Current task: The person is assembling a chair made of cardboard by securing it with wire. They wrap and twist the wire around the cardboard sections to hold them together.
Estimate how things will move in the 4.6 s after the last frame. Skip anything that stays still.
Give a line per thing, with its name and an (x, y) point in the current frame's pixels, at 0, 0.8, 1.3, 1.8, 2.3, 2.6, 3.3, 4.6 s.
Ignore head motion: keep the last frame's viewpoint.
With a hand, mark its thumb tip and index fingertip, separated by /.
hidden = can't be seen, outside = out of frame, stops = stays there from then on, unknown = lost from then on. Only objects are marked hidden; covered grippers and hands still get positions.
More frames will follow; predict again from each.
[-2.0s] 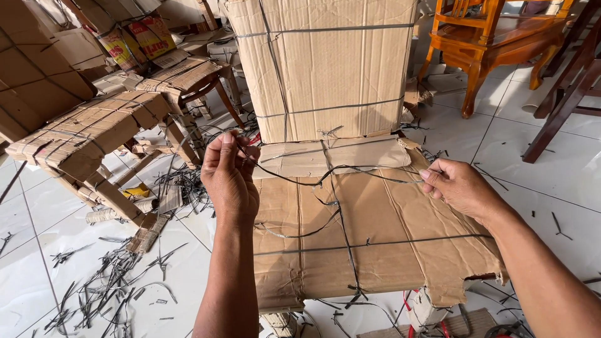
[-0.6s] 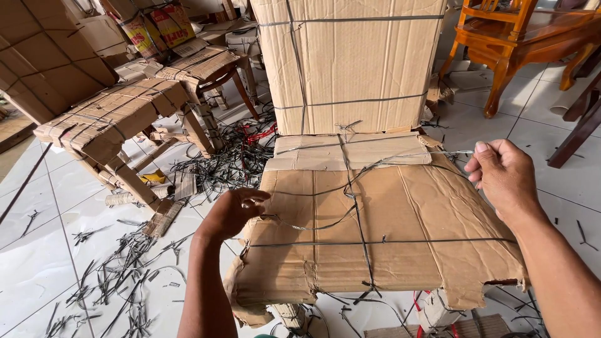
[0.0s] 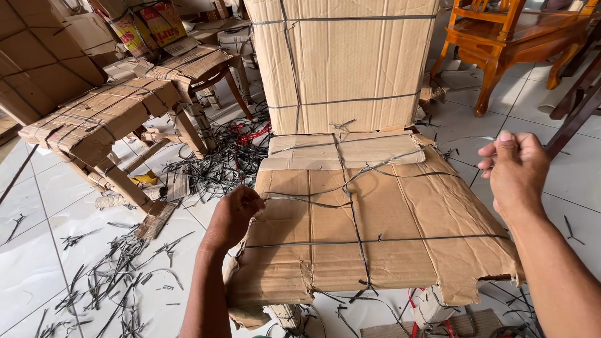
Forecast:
black tying wire: (352, 182) (360, 186) (348, 181) (349, 182) (347, 184) (346, 183) (347, 184) (382, 171)
left hand: (258, 203)/(259, 204) (256, 201)/(257, 181) (233, 171)/(235, 173) (198, 165)/(202, 172) (161, 158)/(169, 168) (157, 162)/(163, 172) (202, 175)/(206, 181) (359, 174)/(361, 173)
right hand: (506, 134)/(499, 142) (541, 132)/(529, 140) (510, 141)/(504, 149) (510, 143)/(503, 150) (498, 146)/(493, 155) (476, 158)/(475, 148) (341, 244)/(337, 249) (446, 170)/(441, 162)

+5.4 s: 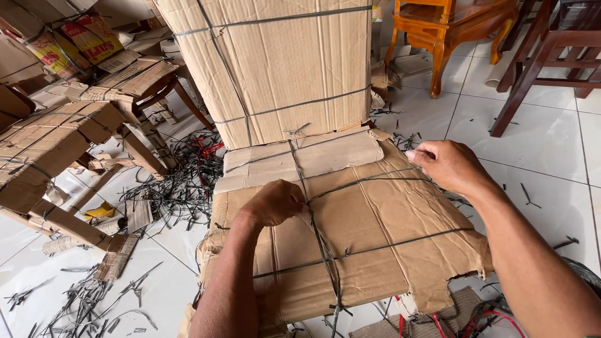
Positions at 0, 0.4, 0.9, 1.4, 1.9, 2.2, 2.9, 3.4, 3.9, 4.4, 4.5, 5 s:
black tying wire: (343, 186) (342, 183) (337, 185) (344, 165) (339, 165) (347, 182) (340, 191) (353, 182) (354, 176) (353, 170) (354, 172) (347, 172)
left hand: (304, 207)/(304, 206) (288, 173)/(289, 174) (265, 155)/(267, 161) (327, 166)/(328, 166) (327, 167)/(327, 163) (358, 172)/(362, 174) (331, 167)/(338, 161) (347, 182)/(350, 191) (346, 179)/(346, 185) (341, 176)/(341, 181) (342, 177)/(341, 182) (342, 172)/(340, 176)
right hand: (414, 156)/(412, 161) (419, 158)/(415, 163) (420, 149)/(412, 165) (388, 157)/(373, 156) (380, 151)/(369, 168) (344, 195)/(349, 210) (366, 190)/(367, 193) (363, 180)/(365, 179) (370, 171)/(368, 174) (382, 152)/(371, 160) (371, 162)/(364, 166) (359, 163)/(347, 163)

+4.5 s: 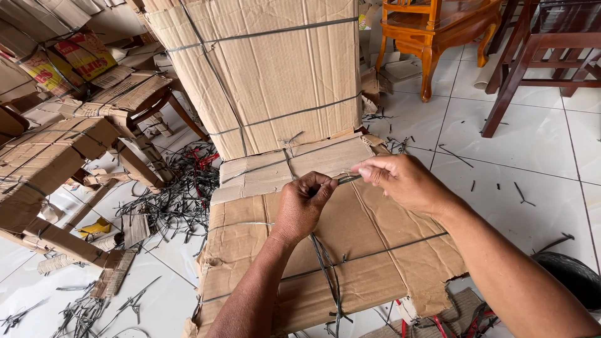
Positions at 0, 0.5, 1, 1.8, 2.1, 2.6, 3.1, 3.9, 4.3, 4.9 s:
black tying wire: (346, 178) (339, 179) (332, 165) (333, 176) (340, 185) (341, 188) (330, 177) (349, 183) (301, 170) (253, 234)
left hand: (335, 183)/(334, 189) (334, 179)/(332, 183) (324, 171)/(319, 176) (334, 179)/(334, 184) (342, 182)/(341, 189) (348, 193)/(342, 194) (338, 186)/(332, 185) (342, 194)/(338, 195) (293, 179)/(290, 180) (218, 210)/(217, 215)
right hand: (362, 168)/(356, 172) (350, 170)/(339, 170) (353, 169)/(340, 167) (343, 186)/(342, 180) (344, 189)/(340, 192) (347, 185)/(341, 182) (342, 183)/(336, 180) (367, 166)/(362, 168) (355, 189)/(352, 188) (338, 325)/(310, 295)

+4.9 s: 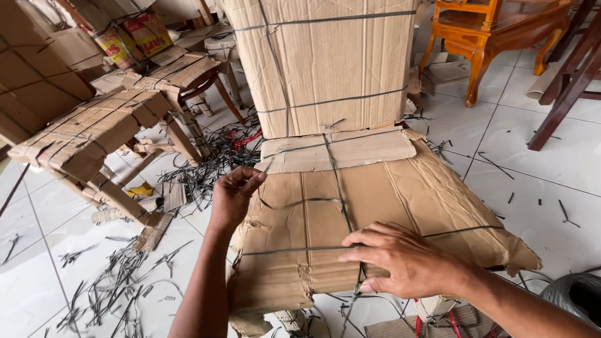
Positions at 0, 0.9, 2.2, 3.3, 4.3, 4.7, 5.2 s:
cardboard-wrapped chair: (335, 169) (335, 169) (341, 167) (338, 148) (337, 126) (337, 127) (336, 132)
black tying wire: (291, 203) (275, 218) (285, 209) (293, 145) hidden hidden hidden
left hand: (263, 176)/(262, 181) outside (265, 328)/(264, 310) (237, 246)/(242, 256) (230, 211)/(236, 222) (215, 222)/(234, 220) (231, 222)/(237, 233)
right hand: (363, 290)/(340, 260) (368, 270)/(354, 257) unknown

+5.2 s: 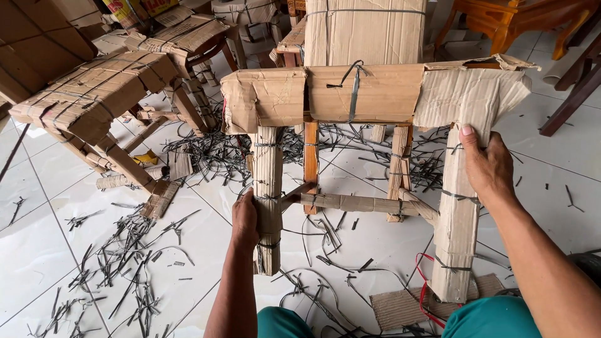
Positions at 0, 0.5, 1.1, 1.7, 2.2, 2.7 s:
black tying wire: hidden hidden (281, 201) (358, 245) (413, 238) (428, 199)
left hand: (250, 189)/(255, 200) (247, 188)/(254, 202) (247, 188)/(259, 201) (250, 193)/(229, 192) (408, 235)/(401, 238) (415, 199)/(419, 199)
right hand: (467, 126)/(475, 145) (438, 156)/(445, 145) (285, 210)/(284, 211) (389, 258)/(405, 264) (421, 238)/(420, 240) (471, 192)/(466, 173)

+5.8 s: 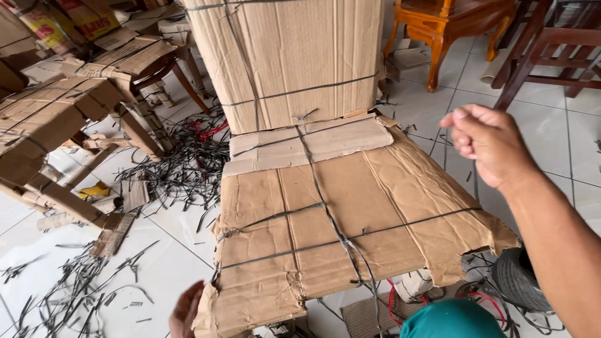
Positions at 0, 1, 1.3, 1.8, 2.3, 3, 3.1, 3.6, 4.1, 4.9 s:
black tying wire: (325, 205) (342, 223) (344, 222) (334, 208) (349, 211) (345, 211) (344, 209) (352, 189) (354, 181) (429, 160)
left hand: (194, 286)/(197, 277) (330, 207)/(331, 205) (330, 205)/(331, 202) (328, 205)/(326, 199) (338, 209)/(348, 200) (336, 214)/(333, 209) (336, 212)/(336, 201) (243, 223)/(242, 221) (239, 199)/(244, 189) (403, 171)/(393, 180)
right hand: (454, 117)/(445, 128) (371, 174)/(379, 182) (355, 219)/(359, 217) (338, 223)/(340, 225) (348, 218)/(355, 222) (352, 222)/(359, 228) (352, 214)/(362, 224) (376, 164)/(376, 179) (388, 139)/(386, 154) (523, 102)/(506, 126)

